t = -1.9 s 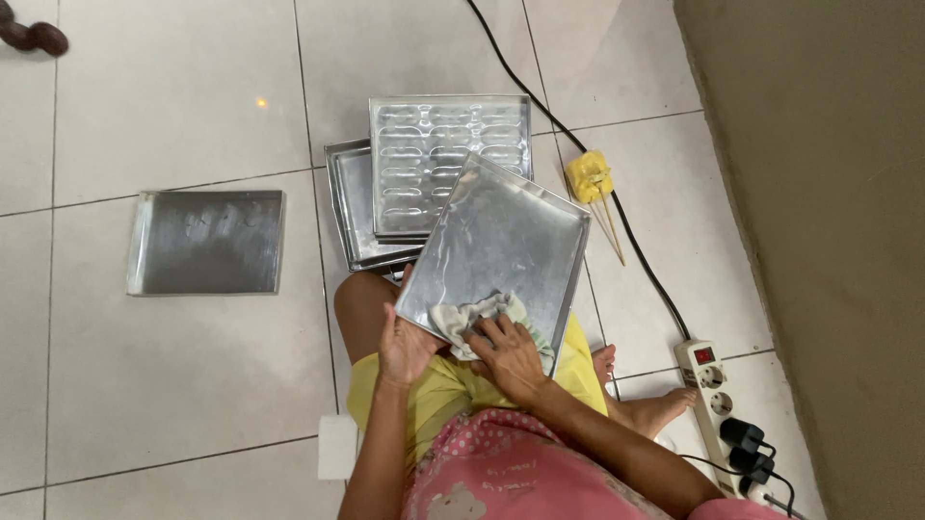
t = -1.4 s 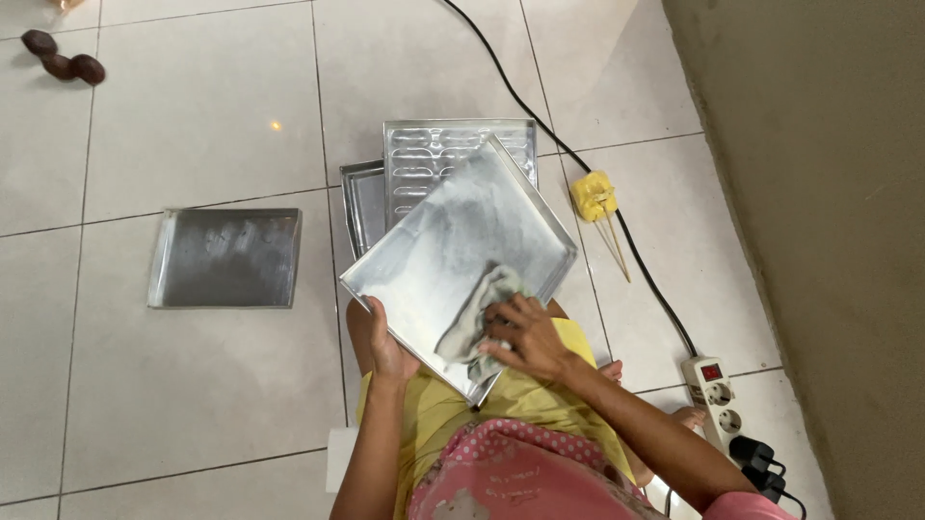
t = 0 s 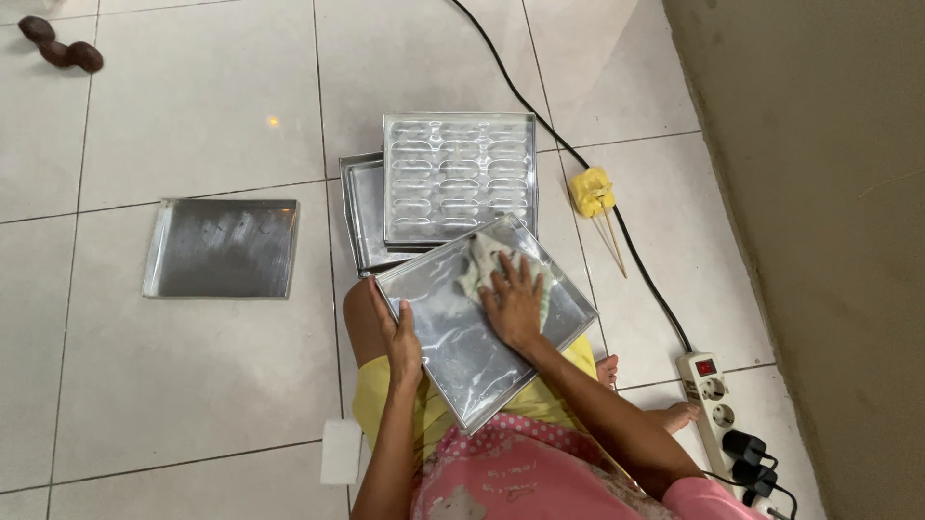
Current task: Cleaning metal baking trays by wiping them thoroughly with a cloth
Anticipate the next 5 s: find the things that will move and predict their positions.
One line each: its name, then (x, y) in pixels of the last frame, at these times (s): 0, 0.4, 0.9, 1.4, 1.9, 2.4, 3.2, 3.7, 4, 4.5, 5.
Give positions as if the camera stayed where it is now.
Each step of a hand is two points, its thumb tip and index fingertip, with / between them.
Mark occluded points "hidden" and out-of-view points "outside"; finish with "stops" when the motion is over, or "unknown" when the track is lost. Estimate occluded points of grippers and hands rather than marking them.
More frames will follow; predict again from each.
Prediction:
plain square metal baking tray: (484, 321) (483, 318) (489, 318) (488, 307) (490, 253) (434, 238) (443, 215) (441, 219) (444, 265) (442, 313) (464, 313)
white and green cloth: (504, 276) (482, 272) (450, 283) (456, 324) (480, 305) (475, 316) (458, 304) (443, 289) (454, 330) (469, 282) (448, 282)
left hand: (402, 300)/(367, 280) (397, 302)/(366, 281) (406, 300)/(376, 276) (401, 278)/(374, 252) (414, 300)/(380, 256) (337, 272)/(344, 263) (411, 285)/(411, 274) (423, 275)/(412, 273) (387, 275)/(411, 287) (371, 329)/(351, 309) (408, 332)/(363, 299)
right hand: (481, 290)/(490, 275) (460, 283)/(467, 267) (427, 297)/(426, 273) (431, 372)/(438, 346) (473, 338)/(465, 328) (475, 349)/(466, 341) (450, 320)/(448, 324) (453, 341)/(444, 311) (442, 377)/(447, 348) (467, 295)/(474, 284) (428, 303)/(435, 287)

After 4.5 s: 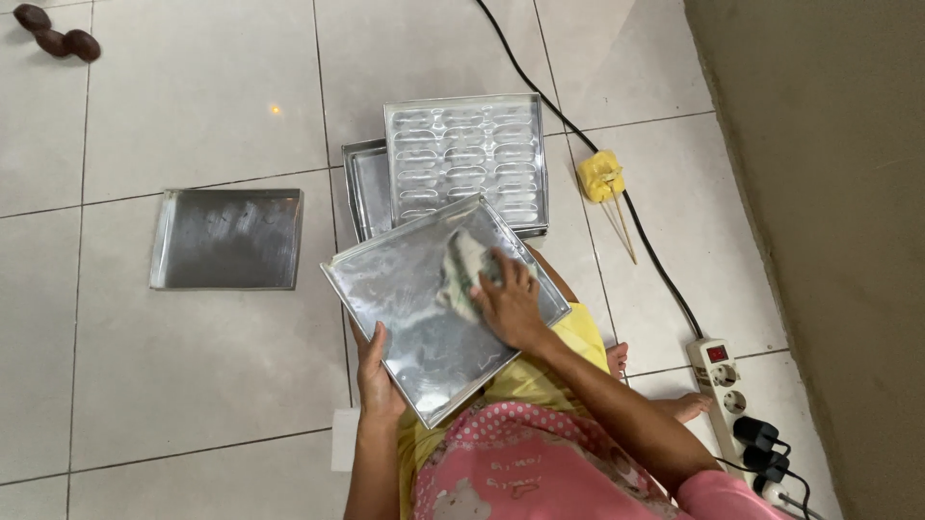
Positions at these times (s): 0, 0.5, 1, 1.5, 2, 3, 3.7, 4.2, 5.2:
plain square metal baking tray: (447, 306) (469, 306) (460, 307) (464, 289) (474, 284) (501, 301) (529, 324) stops
white and green cloth: (474, 274) (453, 275) (426, 300) (437, 314) (465, 326) (511, 268) (483, 291) (484, 324) (477, 297)
left hand: (376, 323)/(355, 303) (413, 325)/(368, 293) (382, 309)/(382, 298) (387, 280)/(382, 280) (399, 274)/(377, 265) (426, 311)/(399, 306) (443, 311)/(426, 295) (441, 308)/(437, 293) (449, 320)/(453, 317)
right hand: (471, 288)/(479, 277) (433, 296)/(439, 281) (404, 334)/(409, 320) (413, 352)/(424, 351) (451, 384)/(464, 353) (487, 275)/(494, 275) (459, 297)/(455, 278) (462, 340)/(463, 336) (457, 295)/(455, 279)

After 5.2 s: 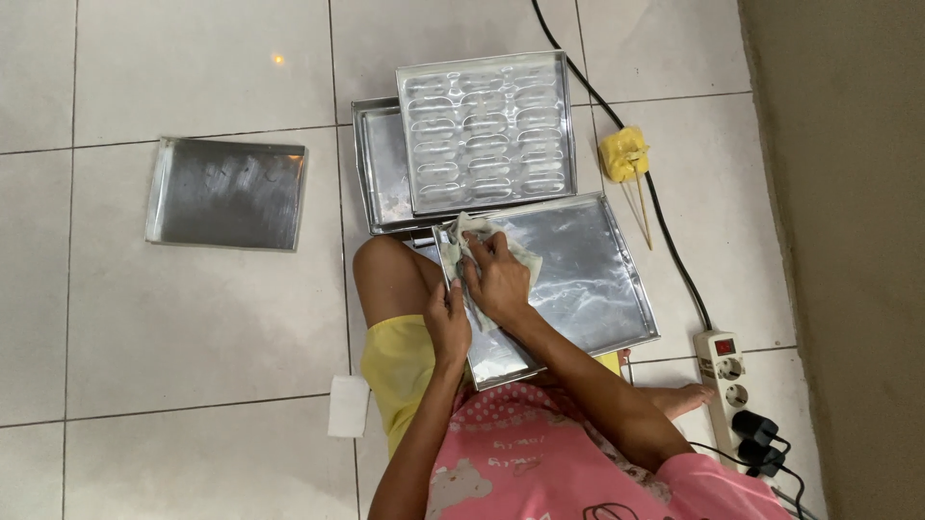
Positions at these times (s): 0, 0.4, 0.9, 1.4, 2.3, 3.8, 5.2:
plain square metal baking tray: (543, 289) (526, 299) (540, 296) (543, 306) (524, 308) (537, 320) (514, 284)
white and green cloth: (488, 263) (556, 252) (504, 297) (511, 303) (491, 303) (503, 316) (466, 278)
left hand: (459, 285)/(462, 282) (437, 301)/(438, 293) (443, 288)/(438, 273) (447, 288)/(446, 273) (431, 305)/(441, 321) (443, 296)/(453, 301) (407, 288)/(418, 272)
right hand: (468, 260)/(467, 243) (540, 246)/(548, 236) (482, 303)/(489, 292) (486, 307)/(495, 295) (468, 334)/(469, 297) (474, 354)/(462, 324) (426, 320)/(413, 271)

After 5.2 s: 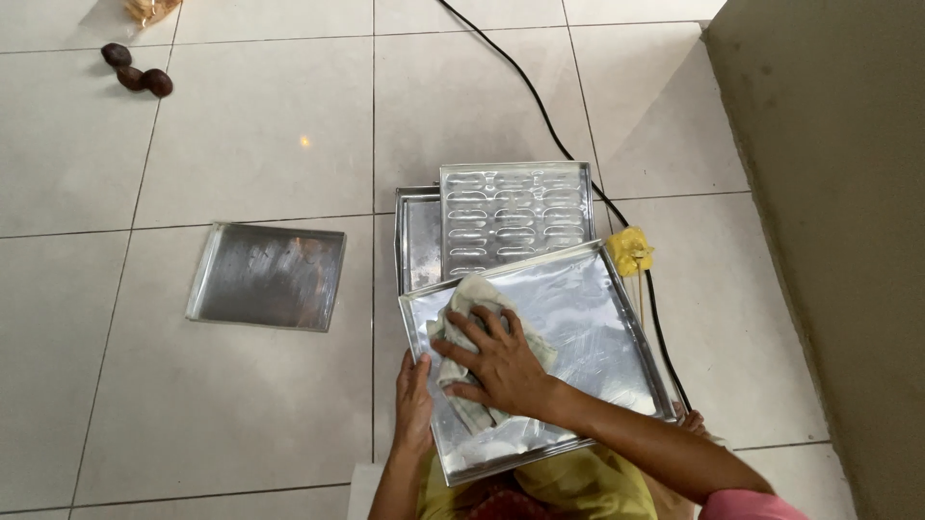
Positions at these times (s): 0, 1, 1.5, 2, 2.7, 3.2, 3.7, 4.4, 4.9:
plain square metal baking tray: (532, 358) (526, 369) (524, 358) (521, 349) (503, 318) (491, 307) (479, 282) (544, 360) (532, 357)
white and green cloth: (486, 350) (560, 326) (556, 326) (552, 350) (518, 366) (535, 339) (502, 359) (514, 296) (510, 337)
left hand: (425, 358)/(436, 343) (440, 367)/(439, 360) (436, 340)/(416, 321) (436, 336)/(419, 322) (418, 310)/(399, 290) (385, 310)/(383, 285) (412, 309)/(425, 286) (484, 333)/(468, 301) (478, 345)/(456, 315)
right hand: (444, 391)/(434, 341) (518, 325)/(535, 290) (515, 335)/(538, 291) (520, 384)/(514, 338) (486, 433)/(486, 372) (526, 370)/(512, 337) (493, 400)/(486, 350) (504, 302)/(523, 270) (486, 363)/(481, 344)

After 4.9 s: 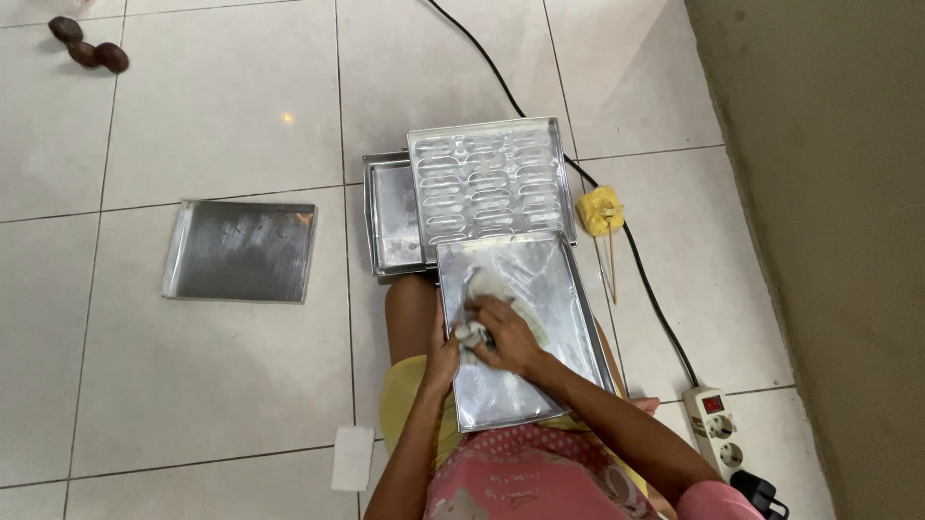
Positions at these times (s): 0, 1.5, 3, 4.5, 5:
plain square metal baking tray: (517, 329) (487, 313) stops
white and green cloth: (494, 311) (496, 308) (500, 290) (460, 366) (465, 304)
left hand: (463, 319)/(441, 290) (428, 314)/(410, 284) (432, 315)/(414, 286) (413, 299)/(414, 284) (420, 302)/(415, 286)
right hand: (471, 337)/(465, 319) (482, 336)/(483, 289) (486, 309)/(499, 266) (448, 390)/(443, 352) (442, 330)/(444, 309)

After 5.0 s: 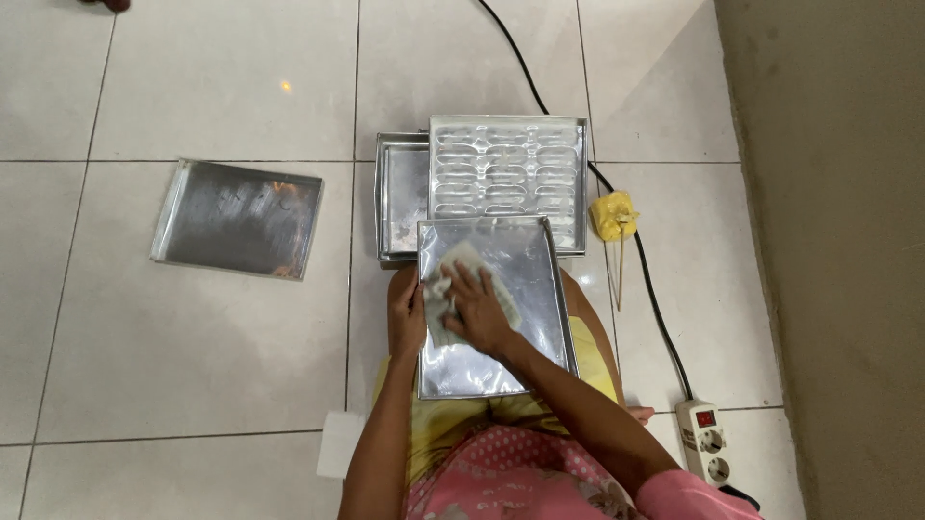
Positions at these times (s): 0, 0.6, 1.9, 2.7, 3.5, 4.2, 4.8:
white and green cloth: (467, 293) (472, 310) (507, 328) (503, 345) (470, 336) (514, 314) (509, 335)
left hand: (422, 288)/(417, 271) (421, 291)/(418, 276) (421, 292)/(417, 277) (423, 296)/(418, 281) (428, 292)/(422, 280) (427, 303)/(417, 290) (430, 307)/(417, 292)
right hand: (442, 318)/(445, 296) (446, 334)/(451, 316) (502, 390)/(485, 311) (485, 404)/(484, 336) (451, 359)/(448, 323) (489, 324)/(505, 295) (481, 353)/(491, 318)

